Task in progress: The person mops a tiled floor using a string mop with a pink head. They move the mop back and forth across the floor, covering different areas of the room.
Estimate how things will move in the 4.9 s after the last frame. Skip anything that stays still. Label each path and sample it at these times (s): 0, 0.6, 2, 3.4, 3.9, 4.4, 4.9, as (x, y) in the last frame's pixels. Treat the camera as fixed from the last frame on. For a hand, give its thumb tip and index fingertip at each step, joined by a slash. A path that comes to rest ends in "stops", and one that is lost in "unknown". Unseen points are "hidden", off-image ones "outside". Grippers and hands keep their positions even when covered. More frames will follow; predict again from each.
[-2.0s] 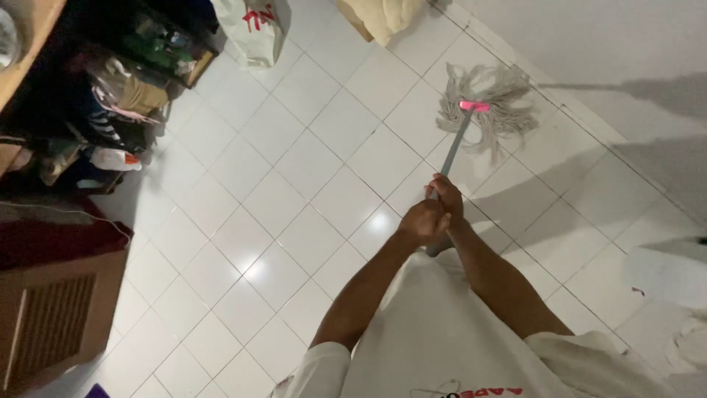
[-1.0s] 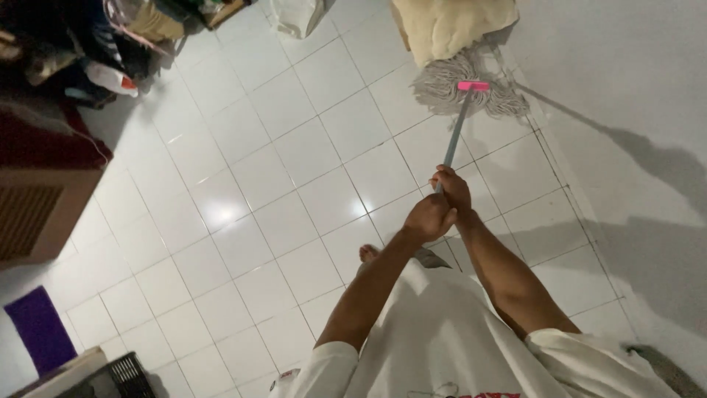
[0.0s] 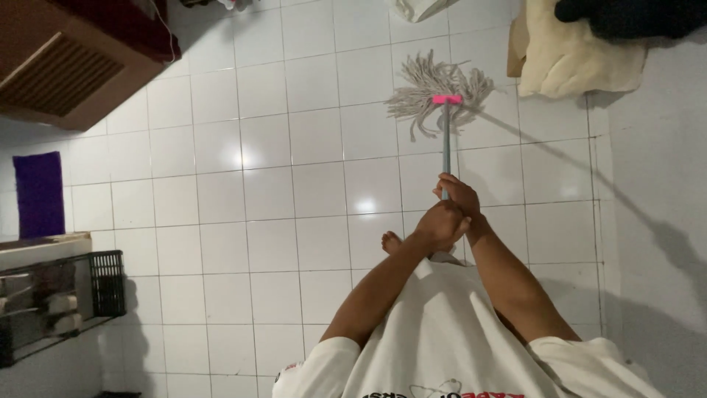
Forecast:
string mop with pink head and grey handle: (446, 101) (435, 94) (410, 12) (517, 121) (445, 104) (502, 177) (447, 164)
left hand: (468, 220)/(450, 232) (422, 192)/(414, 206) (417, 116)/(414, 136) (427, 218)/(410, 222) (417, 227)/(406, 234) (402, 275)/(386, 262) (341, 232)/(323, 223)
right hand: (435, 191)/(440, 196) (399, 172)/(406, 174) (392, 117)/(398, 120) (425, 179)/(427, 184) (395, 186)/(401, 193) (411, 221)/(412, 224) (346, 189)/(367, 188)

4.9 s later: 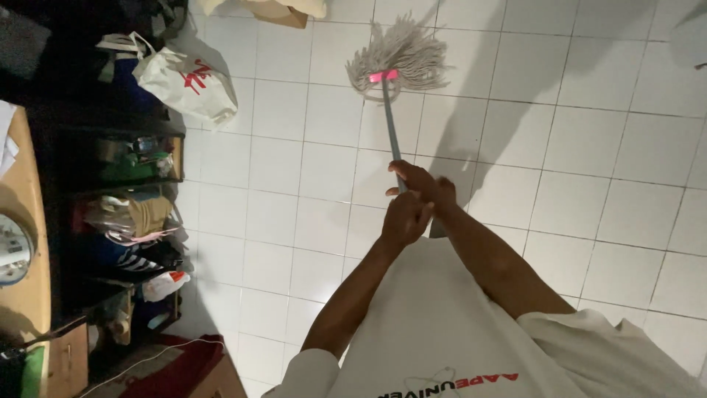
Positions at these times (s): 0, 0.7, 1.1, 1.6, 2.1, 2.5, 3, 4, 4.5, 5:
string mop with pink head and grey handle: (383, 77) (463, 116) (569, 172) (443, 166) (401, 194) (521, 256) (468, 240) (449, 284) (353, 281) (278, 307)
left hand: (432, 206)/(417, 223) (501, 255)/(478, 263) (536, 306)/(510, 303) (468, 302)/(450, 311) (451, 319)/(433, 323) (459, 371)/(435, 364) (409, 347)/(397, 348) outside outside outside
right hand: (385, 192)/(389, 170) (454, 201)/(454, 196) (503, 245)/(507, 239) (419, 259)/(424, 257) (409, 277)/(412, 276) (460, 309)/(458, 296) (399, 289)/(403, 285) (411, 337)/(414, 333) (348, 351)/(348, 345) (330, 371)/(331, 351)

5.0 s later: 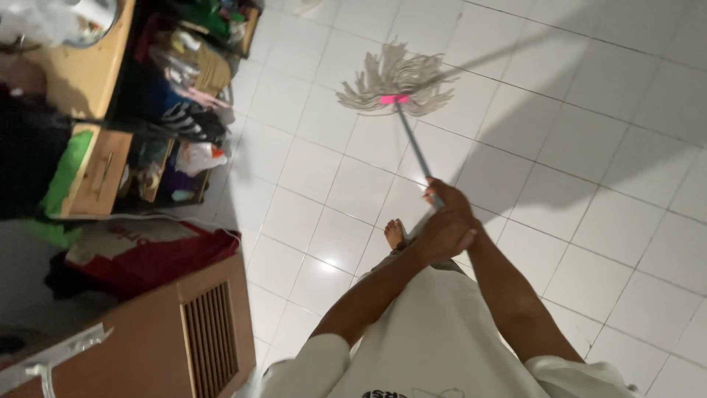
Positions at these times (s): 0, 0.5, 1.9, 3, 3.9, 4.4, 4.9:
string mop with pink head and grey handle: (394, 101) (432, 93) (339, 90) (230, 249) (262, 236) (234, 328) (227, 278)
left hand: (474, 232)/(462, 238) (448, 217)/(433, 227) (426, 175)/(424, 193) (334, 257)/(344, 263) (366, 275)/(371, 279) (334, 312)/(350, 314) (321, 270)/(338, 274)
right hand: (423, 198)/(425, 182) (418, 180)/(423, 180) (387, 166)/(390, 166) (317, 274)/(320, 270) (339, 280)/(340, 275) (326, 328)/(326, 320) (314, 276)/(319, 270)

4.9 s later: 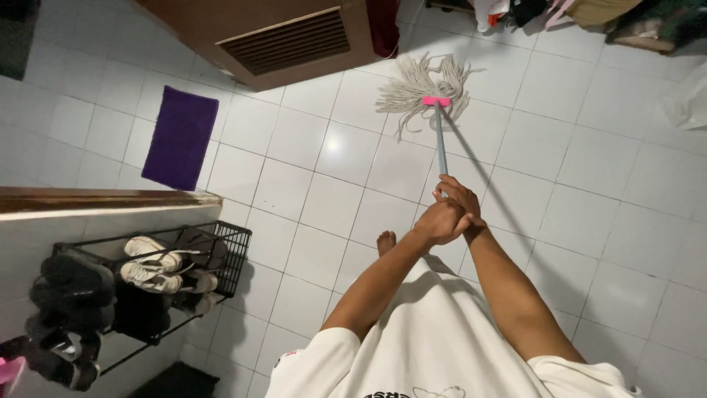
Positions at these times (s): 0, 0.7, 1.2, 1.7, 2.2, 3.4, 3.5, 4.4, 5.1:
string mop with pink head and grey handle: (436, 102) (395, 113) (299, 141) (381, 129) (290, 128) (291, 95) (283, 98) (171, 189) (212, 151)
left hand: (476, 217)/(458, 228) (422, 226)/(412, 238) (381, 226)/(373, 241) (399, 237)/(388, 247) (340, 227)/(341, 240) (348, 175)/(349, 191) (338, 179)/(342, 196) (263, 230)/(274, 242) (281, 214)/(288, 227)
right hand: (434, 192)/(439, 196) (391, 209)/(396, 209) (343, 219)/(349, 217) (376, 211)/(382, 214) (320, 217)/(326, 214) (324, 175)/(333, 175) (315, 179)/(325, 178) (240, 245)/(253, 239) (259, 222)/(266, 213)

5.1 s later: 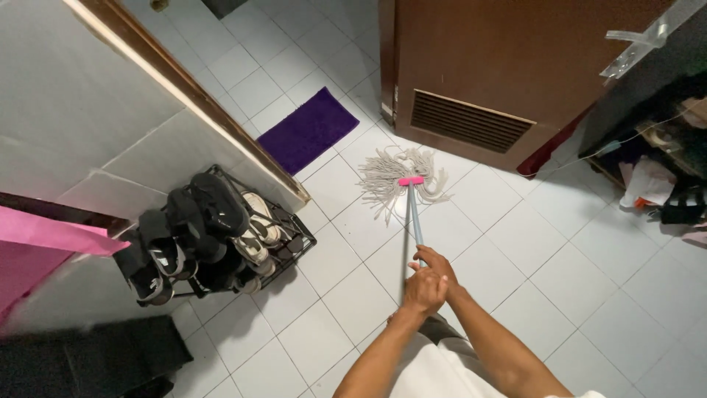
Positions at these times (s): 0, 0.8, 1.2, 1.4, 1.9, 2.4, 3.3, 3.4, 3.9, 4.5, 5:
string mop with pink head and grey handle: (411, 182) (337, 168) (379, 139) (381, 139) (327, 163) (333, 147) (321, 160) (317, 167) (364, 140) (335, 182) (369, 198)
left hand: (446, 276)/(436, 288) (415, 232)/(412, 245) (438, 217)/(431, 231) (428, 217)/(422, 232) (387, 232)/(385, 247) (416, 200)/(410, 215) (396, 219)/(395, 235) (401, 221)/(400, 236) (438, 204)/(433, 219) (406, 253)/(405, 269) (448, 279)/(439, 294)
right hand: (406, 264)/(414, 259) (371, 235)/(379, 233) (396, 214)/(402, 215) (389, 215)/(396, 216) (349, 236)/(356, 235) (373, 212)/(379, 211) (356, 227)/(361, 225) (359, 230)/(364, 228) (401, 208)/(403, 209) (367, 256)/(372, 254) (406, 269)/(408, 270)

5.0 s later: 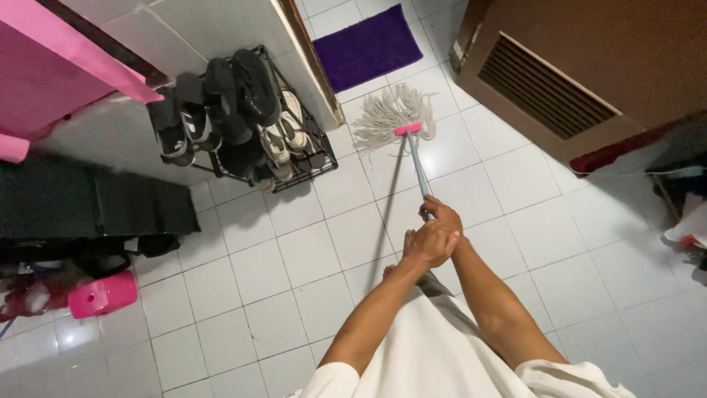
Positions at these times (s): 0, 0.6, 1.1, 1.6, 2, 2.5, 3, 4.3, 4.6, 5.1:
string mop with pink head and grey handle: (408, 130) (411, 157) (414, 179) (523, 204) (450, 213) (391, 253) (488, 256) (547, 287) (524, 284) (479, 284)
left hand: (459, 232)/(444, 245) (436, 263)/(427, 277) (479, 285)/(468, 294) (537, 327)/(515, 332) (493, 329)/(480, 338) (488, 353)/(475, 349) (539, 388)/(517, 376) outside outside outside
right hand: (419, 214)/(421, 217) (401, 241)/(406, 240) (432, 263)/(435, 263) (494, 283)/(495, 285) (444, 297)/(449, 296) (431, 331)/(436, 332) (483, 341)/(487, 340) (517, 358)/(524, 355) (493, 371)/(501, 363) (488, 366)/(498, 368)

